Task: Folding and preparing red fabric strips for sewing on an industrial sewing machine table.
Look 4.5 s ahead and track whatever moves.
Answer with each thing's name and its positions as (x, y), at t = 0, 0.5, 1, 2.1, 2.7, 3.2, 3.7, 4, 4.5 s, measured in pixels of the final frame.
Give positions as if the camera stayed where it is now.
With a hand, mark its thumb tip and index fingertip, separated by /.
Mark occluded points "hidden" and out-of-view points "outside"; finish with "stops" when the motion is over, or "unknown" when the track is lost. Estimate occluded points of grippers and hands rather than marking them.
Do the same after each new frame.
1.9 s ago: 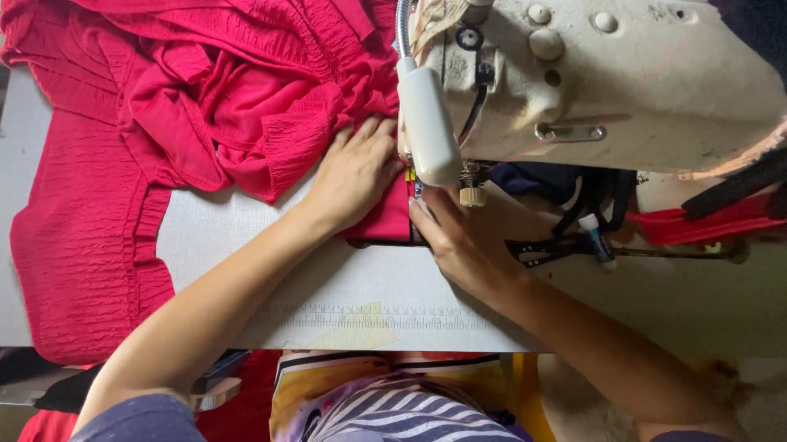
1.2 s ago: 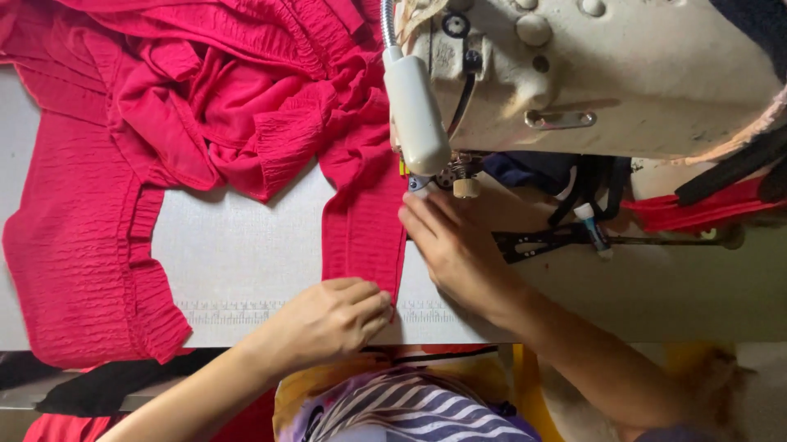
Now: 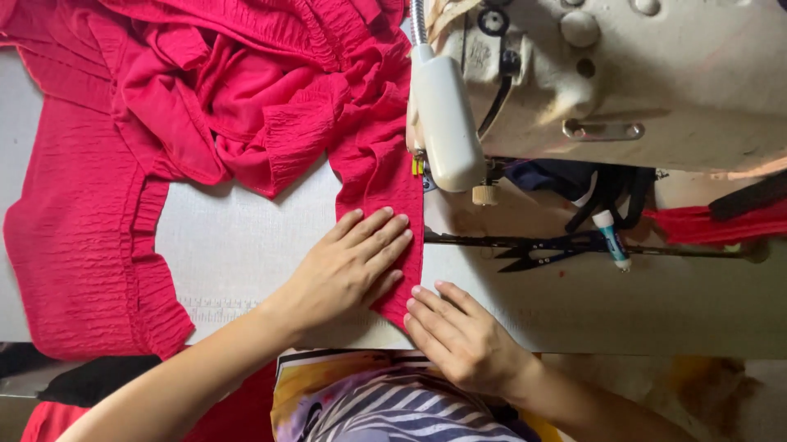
red crinkled layered fabric strip: (391, 215) (398, 210) (396, 154) (384, 131) stops
wide red crinkled fabric strip: hidden hidden hidden (110, 364) (368, 302) (375, 271) (376, 282) (382, 288) (387, 294)
left hand: (399, 271)/(411, 233) (401, 215)/(408, 168) (401, 144)/(415, 110) (165, 436)/(137, 438) (407, 270)/(419, 240) (408, 210)/(415, 190) (404, 207)/(409, 184) (409, 236)/(412, 204) (388, 238)/(419, 214)
right hand: (419, 337)/(407, 321) (413, 281)/(405, 264) (419, 221)/(413, 202) (165, 357)/(179, 365) (396, 356)/(407, 346) (396, 258)/(409, 221) (405, 265)/(414, 223) outside outside

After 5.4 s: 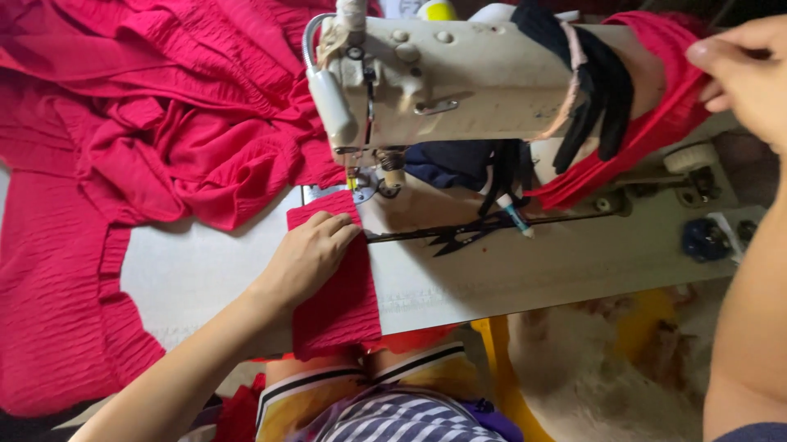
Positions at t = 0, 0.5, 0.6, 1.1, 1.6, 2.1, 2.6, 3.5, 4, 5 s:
wide red crinkled fabric strip: (337, 289) (333, 290) (333, 292) (326, 284) (319, 223) (319, 223) (315, 294) (310, 304) (311, 301) (304, 274)
narrow red crinkled fabric strip: (676, 80) (515, 211) (493, 229) (410, 296) (394, 301) (359, 300) (353, 283) (355, 311) (350, 297) (346, 277)
left hand: (349, 238)/(357, 227) (342, 242)/(351, 241) (345, 246)/(351, 236) (331, 295)/(375, 245) (365, 327)/(363, 305) (317, 203)/(310, 201) (336, 230)/(338, 212) (345, 218)/(342, 219) (341, 208)/(335, 206) (341, 172)/(336, 145)

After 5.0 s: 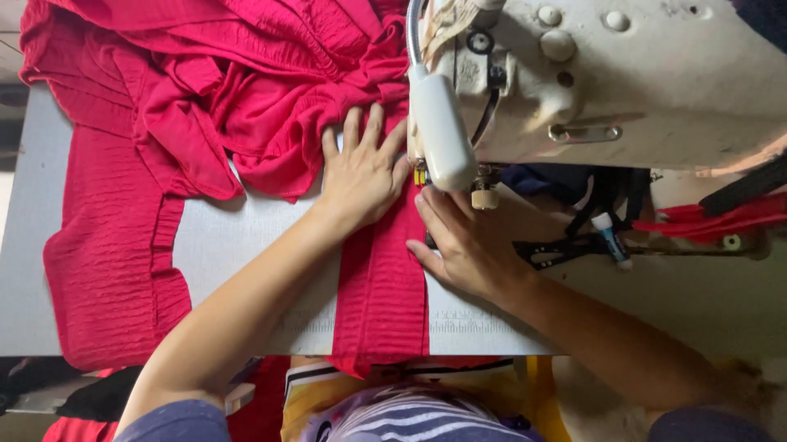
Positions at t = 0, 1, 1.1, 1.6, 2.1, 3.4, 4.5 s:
wide red crinkled fabric strip: (354, 276) (365, 299) (363, 297) (342, 273) (346, 254) (346, 264) (317, 379)
narrow red crinkled fabric strip: (398, 282) (397, 309) (394, 301) (382, 269) (389, 250) (390, 267) (365, 378)
left hand: (408, 159)/(406, 125) (414, 263)/(424, 244) (408, 265)/(415, 238) (397, 164)/(413, 124) (413, 319)/(403, 313) (310, 374)/(366, 406) outside
right hand: (411, 240)/(418, 198) (411, 322)/(415, 277) (409, 319)/(411, 272) (410, 242)/(416, 202) (417, 358)/(419, 324) (424, 412)/(450, 409) outside

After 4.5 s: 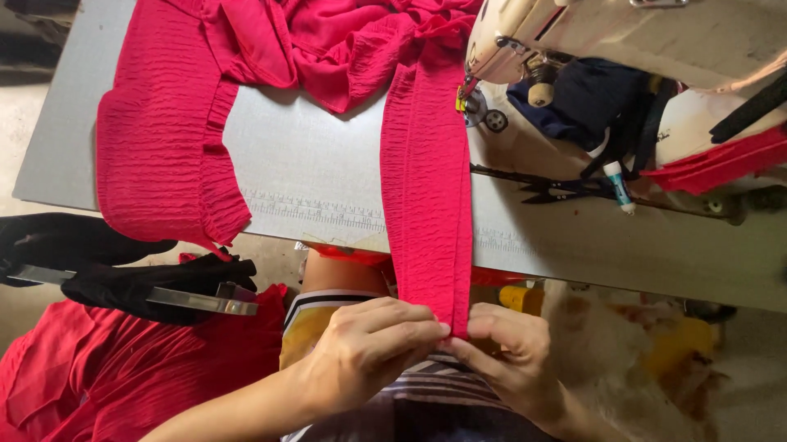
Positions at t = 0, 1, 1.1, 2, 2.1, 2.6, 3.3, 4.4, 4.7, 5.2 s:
wide red crinkled fabric strip: (396, 196) (428, 155) (432, 145) (402, 147) (398, 147) (410, 104) (415, 132) (413, 136) (415, 132) (405, 106)
narrow red crinkled fabric strip: (433, 209) (456, 175) (460, 164) (433, 161) (427, 161) (445, 115) (435, 134) (446, 147) (449, 144) (445, 117)
left hand: (438, 347)/(441, 332) (403, 318)/(416, 314) (381, 295)/(388, 294) (372, 301)/(373, 308) (368, 302)/(369, 306) (432, 134)/(435, 124) (446, 84)/(439, 79) (436, 255)/(445, 246) (446, 249)/(448, 241) (448, 150)/(439, 148)
right hand: (444, 343)/(447, 342) (484, 321)/(479, 322) (404, 275)/(394, 264) (458, 177)/(455, 177) (456, 176)/(447, 178) (456, 190)/(449, 184) (474, 136)/(461, 124) (465, 179)/(467, 185) (465, 178)/(470, 186) (447, 179)/(449, 161)

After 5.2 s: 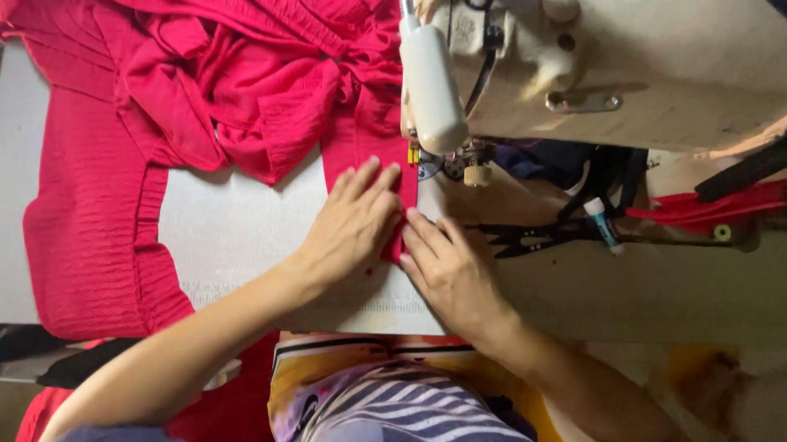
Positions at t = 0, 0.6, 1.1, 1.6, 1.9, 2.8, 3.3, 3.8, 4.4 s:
wide red crinkled fabric strip: (344, 172) (348, 161) (344, 197) (348, 193) (346, 195) (346, 185) (344, 181) (356, 143) (377, 145)
narrow red crinkled fabric strip: (391, 178) (378, 160) (378, 198) (381, 197) (382, 198) (384, 185) (381, 181) (384, 148) (396, 144)
heap of red fabric: (252, 71) (252, 71) (253, 77) (261, 81) (253, 63) (219, 52) stops
left hand: (398, 215)/(388, 211) (392, 215)/(388, 208) (373, 80)/(386, 49) (386, 28)/(356, 39) (432, 74)/(413, 76) (374, 244)/(395, 238) (364, 249)/(400, 235) (390, 198)/(399, 170) (392, 131)/(415, 95)
right hand: (393, 258)/(396, 233) (406, 225)/(394, 193) (395, 262)/(389, 256) (394, 265)/(391, 260) (389, 259)/(390, 256) (404, 274)/(399, 265) (397, 273)/(398, 262) (398, 232)/(395, 219) (412, 198)/(411, 175)

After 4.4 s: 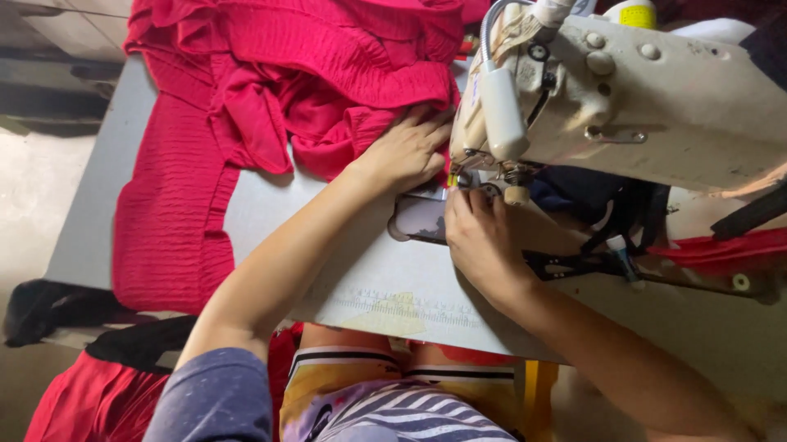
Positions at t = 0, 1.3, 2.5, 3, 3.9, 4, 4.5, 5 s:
wide red crinkled fabric strip: hidden (409, 319) (419, 260) (426, 280) (439, 271) stops
narrow red crinkled fabric strip: hidden hidden hidden outside outside (556, 385) (438, 312) (433, 292)
left hand: (439, 155)/(462, 127) (415, 320)/(426, 273) (434, 198)/(414, 200) (438, 240)/(440, 228) (550, 435)/(587, 389) outside/(566, 414) (443, 312)/(452, 308) (438, 202)/(437, 198)
right hand: (454, 212)/(455, 192) (420, 432)/(427, 414) (439, 243)/(444, 216) (600, 278)/(578, 278) (635, 408)/(615, 396) outside (439, 365)/(440, 295) (426, 399)/(429, 413)

